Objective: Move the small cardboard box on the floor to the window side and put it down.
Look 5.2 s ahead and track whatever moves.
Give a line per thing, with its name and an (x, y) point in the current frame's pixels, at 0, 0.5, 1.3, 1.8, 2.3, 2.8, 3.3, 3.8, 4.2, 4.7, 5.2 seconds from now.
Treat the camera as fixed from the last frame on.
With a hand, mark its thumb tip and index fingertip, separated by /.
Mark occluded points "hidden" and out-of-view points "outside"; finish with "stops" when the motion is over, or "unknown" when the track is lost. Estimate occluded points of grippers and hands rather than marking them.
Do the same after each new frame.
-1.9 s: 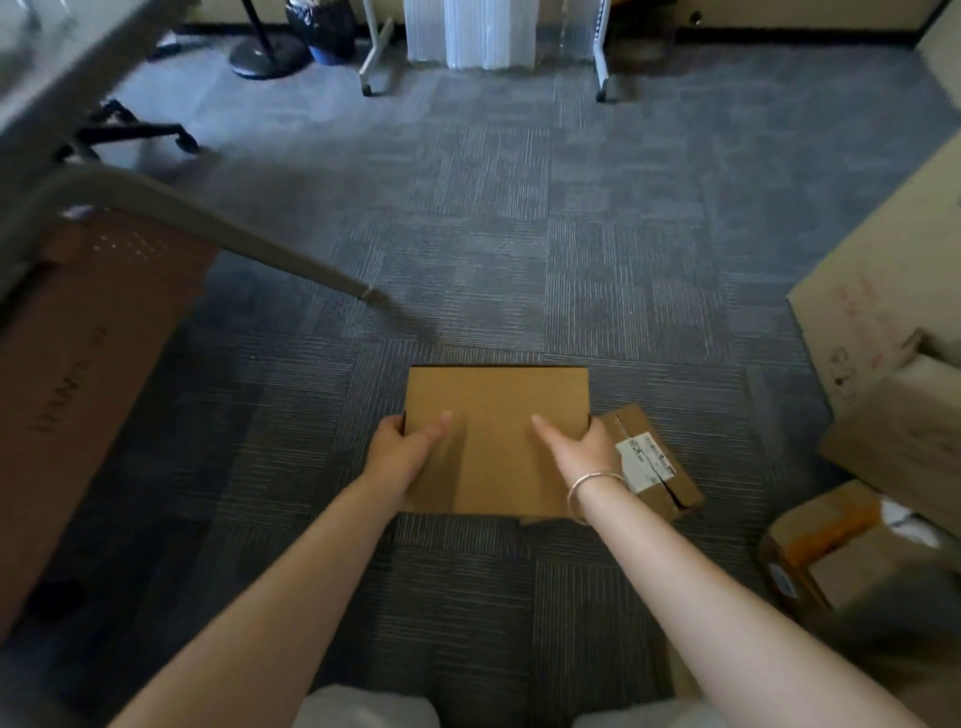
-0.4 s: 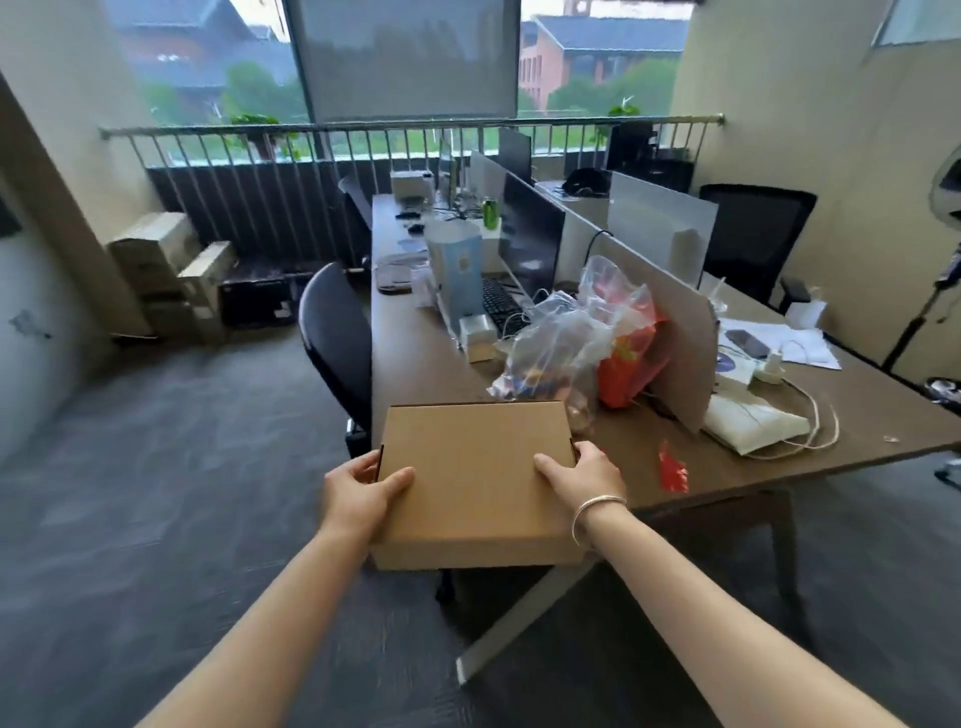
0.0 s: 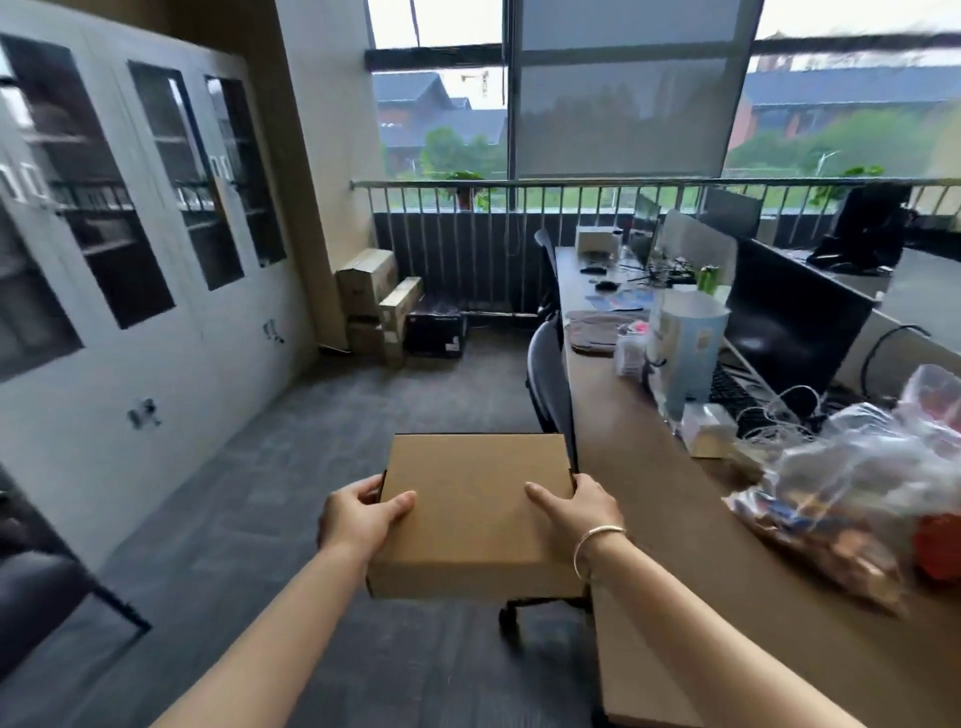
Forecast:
small flat plain cardboard box: (475, 510) (368, 385) (340, 273) (358, 249) (372, 236) (394, 224) (417, 232) (424, 259) (426, 276) stops
left hand: (415, 493)/(387, 480) (331, 381)/(317, 385) (320, 276)/(308, 277) (345, 251)/(336, 256) (360, 239)/(352, 242) (385, 230)/(382, 232) (408, 238)/(405, 240) (416, 267)/(415, 269) (418, 283)/(417, 285) stops
right hand: (525, 479)/(559, 483) (402, 370)/(424, 381) (360, 268)/(374, 276) (376, 249)/(385, 256) (386, 236)/(393, 241) (409, 230)/(415, 235) (428, 238)/(434, 242) (434, 264)/(440, 268) (436, 281)/(441, 283) stops

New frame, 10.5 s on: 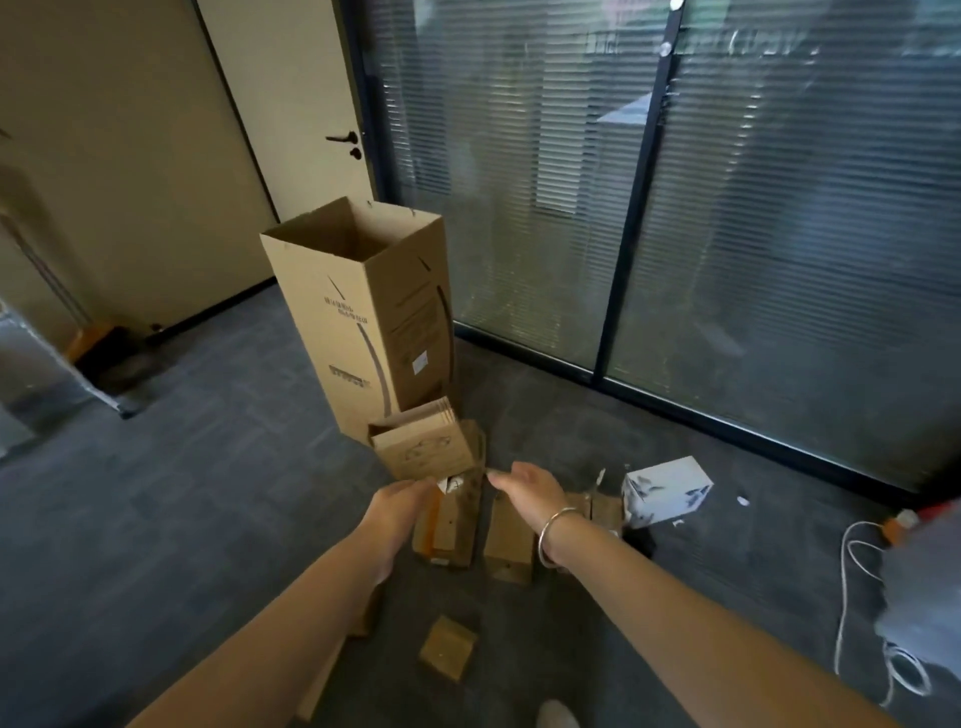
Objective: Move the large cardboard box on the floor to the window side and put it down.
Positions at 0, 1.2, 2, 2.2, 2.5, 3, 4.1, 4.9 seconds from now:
large tall open cardboard box: (368, 318) (368, 318) (379, 318) (380, 320) (382, 323) (365, 320) (373, 304) (548, 324)
left hand: (435, 478)/(438, 483) (313, 253)/(314, 267) (291, 212)/(281, 212) (289, 219)/(276, 218) (287, 230)/(281, 236) (260, 246)/(251, 255) (242, 207)/(244, 220) (417, 195)/(412, 212)
right hand: (488, 467)/(504, 466) (359, 233)/(380, 241) (383, 243)/(411, 234) (387, 247)/(413, 234) (386, 244)/(410, 229) (383, 238)/(402, 225) (422, 220)/(426, 216) (653, 264)/(663, 260)

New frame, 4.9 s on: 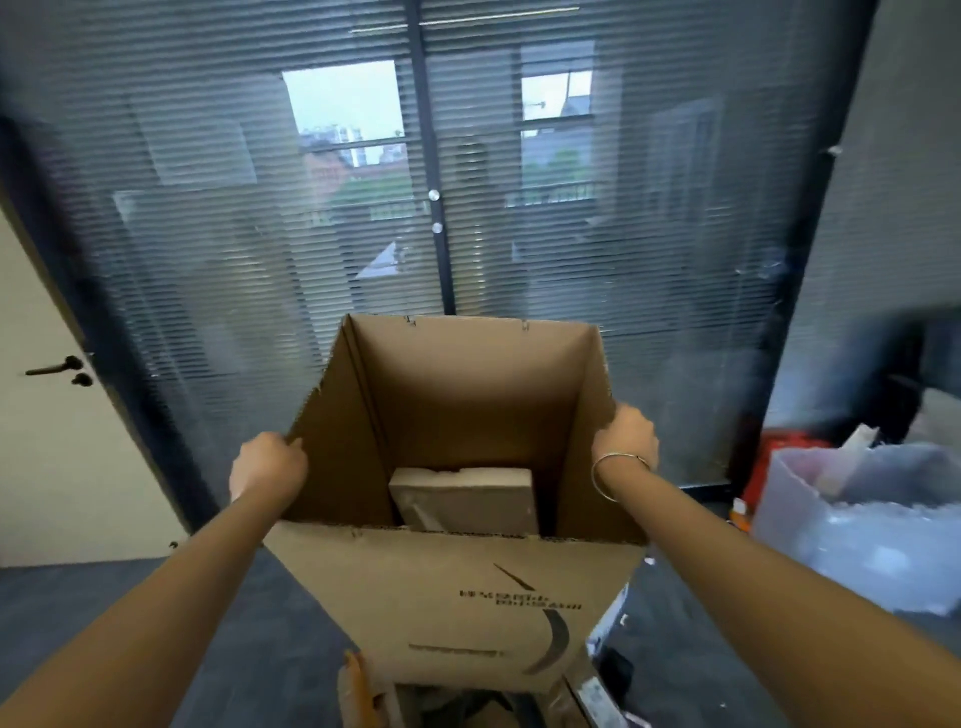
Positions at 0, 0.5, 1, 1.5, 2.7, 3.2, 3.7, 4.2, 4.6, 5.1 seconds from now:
large tall open cardboard box: (463, 503) (737, 541) outside outside hidden hidden hidden hidden hidden hidden
left hand: (293, 441)/(291, 463) (562, 410)/(553, 435) outside/(935, 459) outside unknown
right hand: (615, 430)/(613, 419) outside outside unknown

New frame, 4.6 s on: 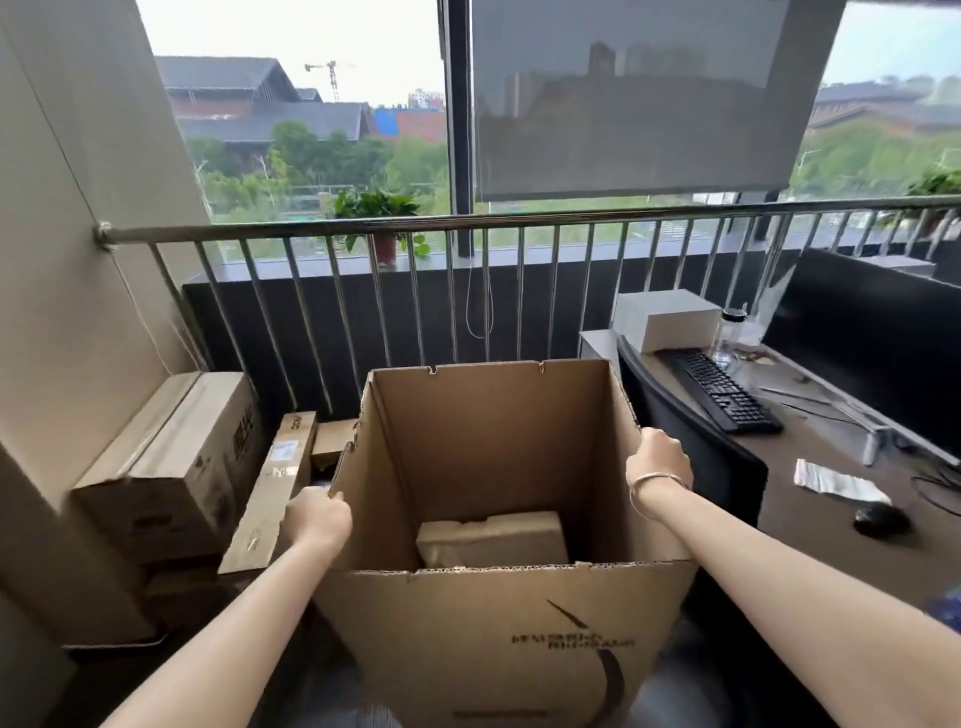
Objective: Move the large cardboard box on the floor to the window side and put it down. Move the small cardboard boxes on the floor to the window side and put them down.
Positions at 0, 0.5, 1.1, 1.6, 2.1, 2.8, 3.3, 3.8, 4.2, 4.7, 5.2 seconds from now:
large tall open cardboard box: (499, 540) (492, 395) (473, 344) (474, 332) (482, 333) (471, 347) (471, 347) (471, 347) hidden hidden hidden
left hand: (335, 495)/(329, 507) (387, 384)/(386, 396) (390, 343)/(391, 355) (400, 335)/(402, 345) (412, 331)/(413, 340) (451, 300)/(440, 303) (479, 307)/(476, 310) (607, 330)/(614, 338) (890, 582)/(897, 602) unknown
right hand: (654, 459)/(644, 451) (593, 357)/(589, 355) (547, 319)/(544, 319) (534, 313)/(530, 311) (537, 318)/(535, 317) (502, 301)/(512, 295) (510, 305)/(526, 301) (628, 332)/(657, 334) outside unknown

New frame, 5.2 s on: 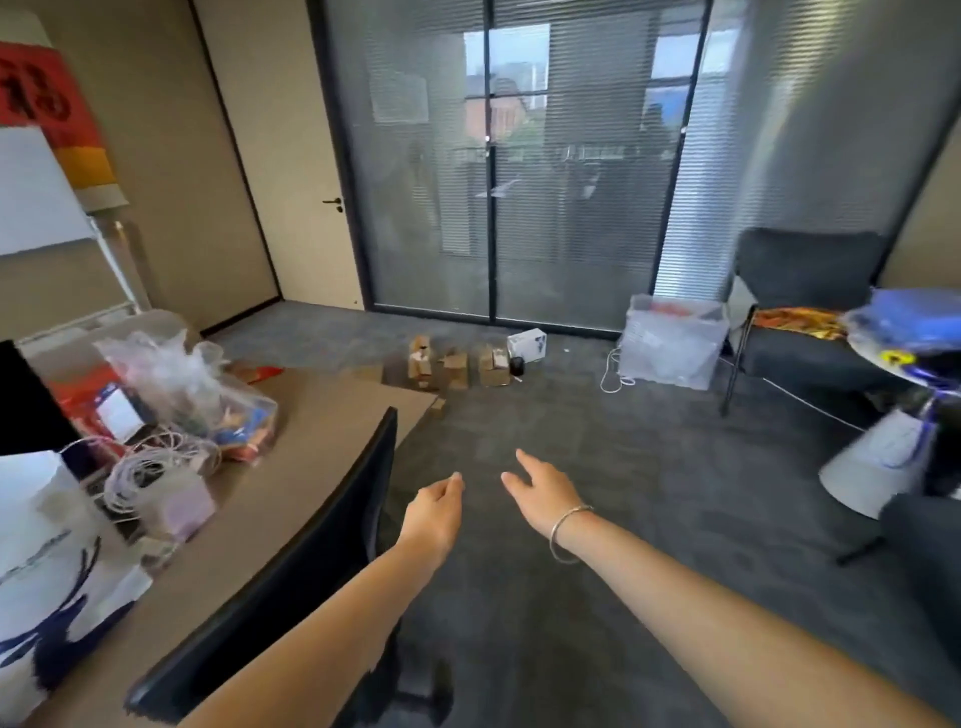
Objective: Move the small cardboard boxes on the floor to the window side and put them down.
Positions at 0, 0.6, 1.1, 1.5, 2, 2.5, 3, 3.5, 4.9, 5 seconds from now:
small taped cardboard box with white label: hidden (374, 399) (374, 399) (374, 399) (374, 399) (374, 399) (374, 399) (374, 399) (359, 377) (362, 375)
left hand: (457, 468)/(459, 477) (519, 319)/(527, 332) (473, 271)/(472, 282) (447, 260)/(445, 271) (392, 258)/(390, 268) (336, 281)/(343, 284) (339, 322)/(341, 331) (348, 368)/(349, 377) stops
right hand: (503, 471)/(519, 448) (550, 319)/(557, 315) (496, 272)/(500, 271) (466, 259)/(468, 258) (410, 256)/(408, 257) (367, 275)/(369, 277) (370, 317)/(374, 317) (375, 363)/(379, 365) stops

